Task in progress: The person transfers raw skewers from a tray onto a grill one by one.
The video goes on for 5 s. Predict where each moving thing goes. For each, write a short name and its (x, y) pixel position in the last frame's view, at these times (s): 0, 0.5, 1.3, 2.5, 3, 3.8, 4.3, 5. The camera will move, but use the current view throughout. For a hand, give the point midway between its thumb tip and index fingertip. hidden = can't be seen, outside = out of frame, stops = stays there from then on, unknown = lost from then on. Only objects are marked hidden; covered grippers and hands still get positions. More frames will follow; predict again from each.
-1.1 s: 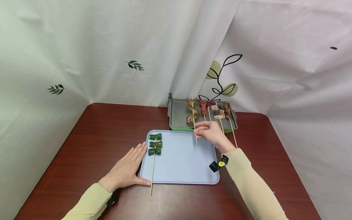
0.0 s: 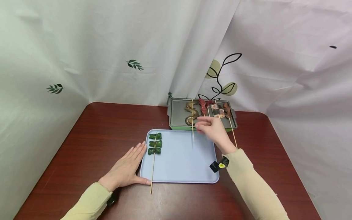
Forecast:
green pepper skewer: (155, 149) (155, 149) (155, 149) (155, 149) (155, 149) (157, 149) (160, 144) (175, 113)
right hand: (195, 122) (193, 125) (174, 149) (153, 172) (150, 172) (156, 171) (161, 167) (176, 136)

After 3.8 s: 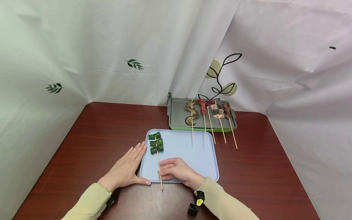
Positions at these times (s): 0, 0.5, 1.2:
green pepper skewer: (157, 149) (160, 144) (176, 113)
right hand: (156, 171) (160, 168) (176, 136)

